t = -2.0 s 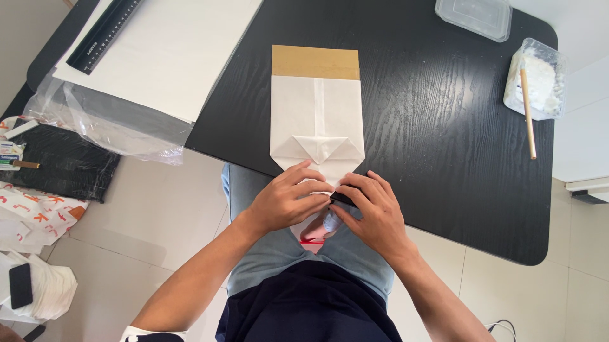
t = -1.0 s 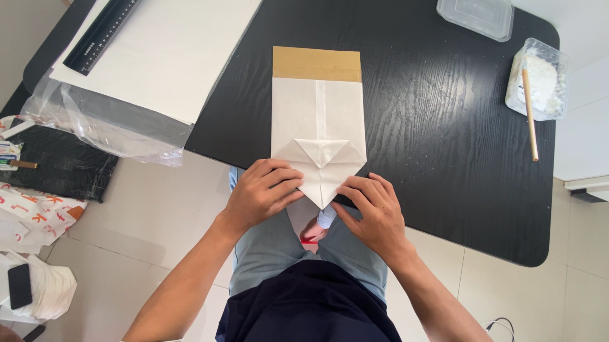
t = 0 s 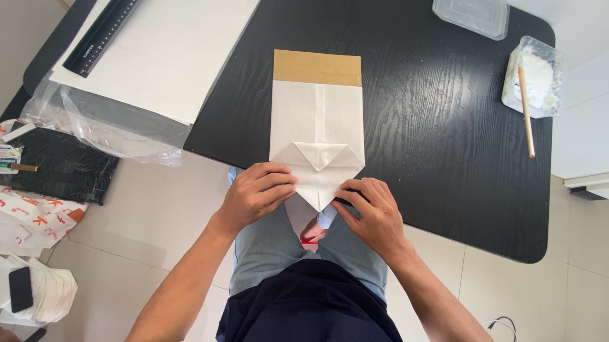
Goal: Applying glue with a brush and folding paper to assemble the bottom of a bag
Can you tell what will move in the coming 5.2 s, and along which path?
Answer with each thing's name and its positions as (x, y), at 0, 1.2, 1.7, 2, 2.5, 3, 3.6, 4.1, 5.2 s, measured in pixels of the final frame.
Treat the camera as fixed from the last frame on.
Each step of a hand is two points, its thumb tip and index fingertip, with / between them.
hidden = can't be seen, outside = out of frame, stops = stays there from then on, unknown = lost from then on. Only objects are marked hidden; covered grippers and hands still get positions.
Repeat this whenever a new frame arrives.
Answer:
white paper bag with brown band: (318, 125) (319, 127) (319, 127) (319, 126) (319, 126) (322, 115) (314, 92) (315, 74) (313, 72)
left hand: (296, 187)/(294, 190) (330, 197)/(329, 192) (332, 196)/(336, 194) (337, 197)/(338, 196) (303, 193)/(302, 191) (308, 176)/(298, 179) (310, 151)/(303, 155) (303, 141)/(298, 143) (301, 135)/(294, 137)
right hand: (337, 198)/(338, 194) (338, 197)/(336, 195) (340, 198)/(338, 194) (341, 200)/(340, 195) (340, 196)/(340, 197) (343, 182)/(345, 181) (343, 153)/(343, 151) (345, 139)/(346, 138) (342, 133)/(346, 127)

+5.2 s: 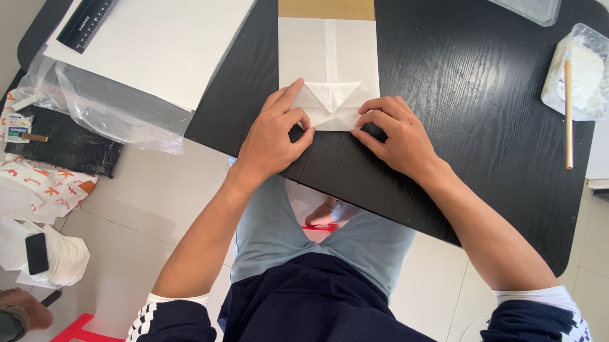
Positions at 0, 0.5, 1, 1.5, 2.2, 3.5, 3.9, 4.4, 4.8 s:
white paper bag with brown band: (329, 57) (328, 57) (326, 56) (330, 58) (342, 60) stops
left hand: (311, 129)/(303, 130) (315, 131)/(303, 130) (314, 132)/(304, 120) (312, 127)/(305, 118) (344, 169)/(341, 145) (320, 163)/(310, 121) (312, 152)/(302, 119) unknown
right hand: (356, 128)/(361, 122) (339, 123)/(340, 116) (331, 108)/(331, 104) (330, 109)/(331, 105) (330, 104)/(336, 90) (330, 105)/(337, 90) (330, 105)/(336, 92) (332, 105)/(337, 93) (333, 99)/(337, 93)

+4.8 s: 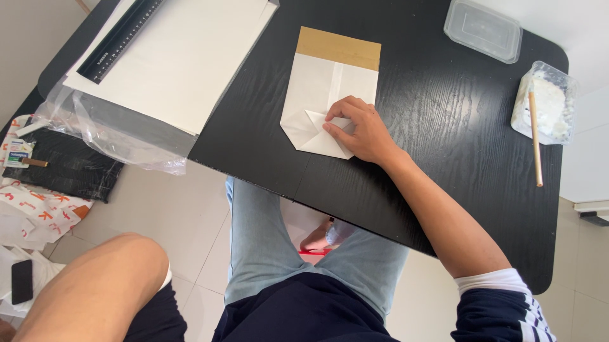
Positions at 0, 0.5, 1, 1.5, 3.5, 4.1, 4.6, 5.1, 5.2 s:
right hand: (325, 125)/(328, 120) (329, 117)/(330, 122) (328, 117)/(329, 121) (327, 117)/(328, 121) (329, 118)/(330, 121) (329, 117)/(330, 114) (326, 120)/(328, 114) (314, 141)/(321, 117) (314, 141)/(321, 117)

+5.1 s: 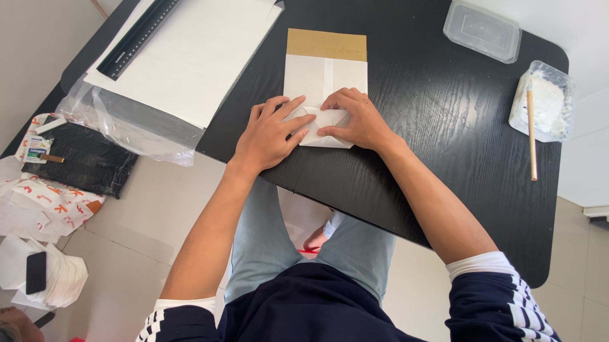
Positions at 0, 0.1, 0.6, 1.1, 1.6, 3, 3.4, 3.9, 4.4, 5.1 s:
wooden-handled glue brush: (531, 130) (531, 130) (531, 130) (531, 130) (531, 130) (531, 130) (531, 130) (531, 130) (531, 130) (572, 110)
left hand: (307, 129)/(312, 120) (306, 129)/(312, 120) (305, 130)/(312, 120) (305, 128)/(313, 120) (306, 127)/(315, 119) (271, 213)/(248, 195) (275, 220)/(253, 198) (267, 215)/(254, 198) (286, 237)/(289, 229) (306, 147)/(307, 131)
right hand: (316, 134)/(322, 111) (316, 134)/(323, 111) (316, 132)/(323, 111) (335, 113)/(331, 110) (336, 116)/(334, 110) (338, 115)/(336, 107) (340, 111)/(336, 104) (356, 102)/(349, 90) unknown

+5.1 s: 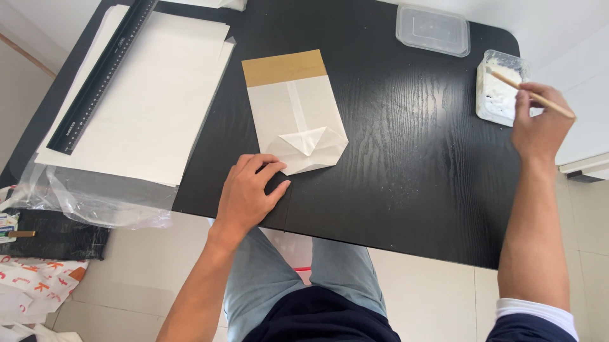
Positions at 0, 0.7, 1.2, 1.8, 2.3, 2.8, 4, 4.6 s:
white paper bag with brown band: (294, 111) (296, 104) (295, 105) (297, 102) (299, 91) (298, 93) (298, 94) (302, 86)
wooden-handled glue brush: (531, 94) (557, 87) (561, 89) (554, 91) (560, 84) (544, 59) (475, 97) (458, 104)
left hand: (285, 182)/(283, 166) (295, 175)/(297, 166) (297, 180)/(297, 167) (298, 183)/(297, 165) (298, 171)/(297, 153) (299, 172)/(297, 153) (299, 175)/(298, 155) (304, 168)/(301, 144)
right hand: (525, 90)/(521, 86) (568, 89)/(564, 88) (567, 88)/(564, 88) (556, 91)/(554, 89) (577, 89)/(569, 89) (579, 103)/(571, 90) (482, 98)/(483, 97) (468, 102)/(464, 101)

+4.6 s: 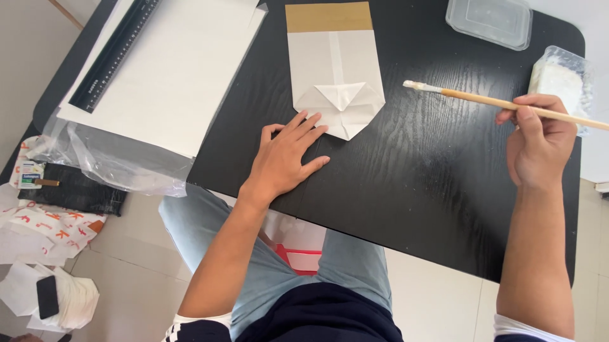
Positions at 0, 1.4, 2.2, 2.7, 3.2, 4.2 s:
wooden-handled glue brush: (510, 105) (491, 118) (474, 138) (466, 141) (469, 143) (478, 129)
left hand: (326, 156)/(326, 129) (323, 151)/(327, 132) (323, 152)/(327, 134) (324, 152)/(328, 135) (323, 151)/(329, 143) (318, 152)/(316, 135)
right hand: (522, 105)/(517, 103) (484, 115)/(479, 115) (473, 135)/(472, 135) (461, 139)/(460, 137) (459, 140)/(460, 139) (471, 125)/(468, 118)

